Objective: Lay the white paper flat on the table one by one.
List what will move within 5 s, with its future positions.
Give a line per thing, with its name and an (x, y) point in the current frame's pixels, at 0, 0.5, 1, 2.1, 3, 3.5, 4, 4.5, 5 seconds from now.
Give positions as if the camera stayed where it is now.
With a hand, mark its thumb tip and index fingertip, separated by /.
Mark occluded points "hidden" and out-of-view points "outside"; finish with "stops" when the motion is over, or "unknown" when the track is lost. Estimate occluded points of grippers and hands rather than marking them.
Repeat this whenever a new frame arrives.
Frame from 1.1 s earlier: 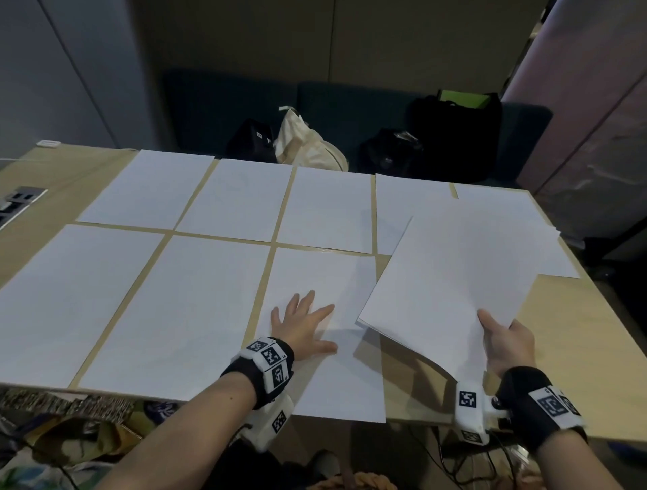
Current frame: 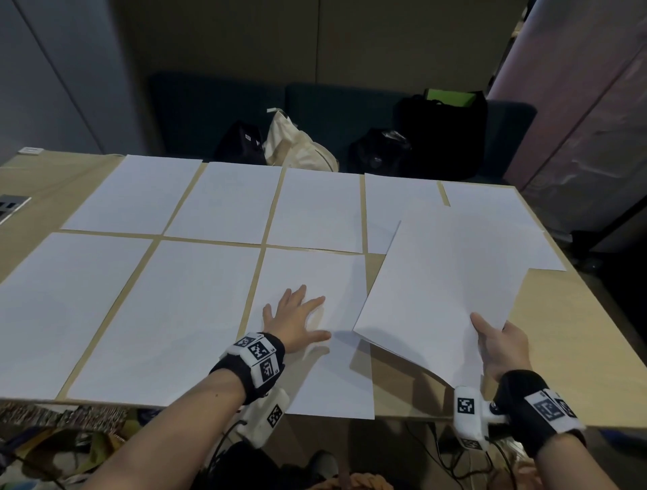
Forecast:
white paper sheet: (451, 287) (416, 312) (465, 309) (554, 354) (569, 350) (556, 340) stops
white paper sheet: hidden hidden (421, 318) (436, 342) (434, 338) (432, 335) stops
left hand: (332, 331)/(324, 295) (353, 291)/(352, 279) (392, 300)/(378, 288) (400, 318)/(396, 290) (420, 382)/(436, 334) (416, 377)/(433, 331) stops
right hand: (474, 315)/(475, 313) (444, 320)/(444, 324) (508, 325)/(502, 325) (583, 352)/(600, 341) (535, 362)/(544, 340) (523, 350)/(534, 331) stops

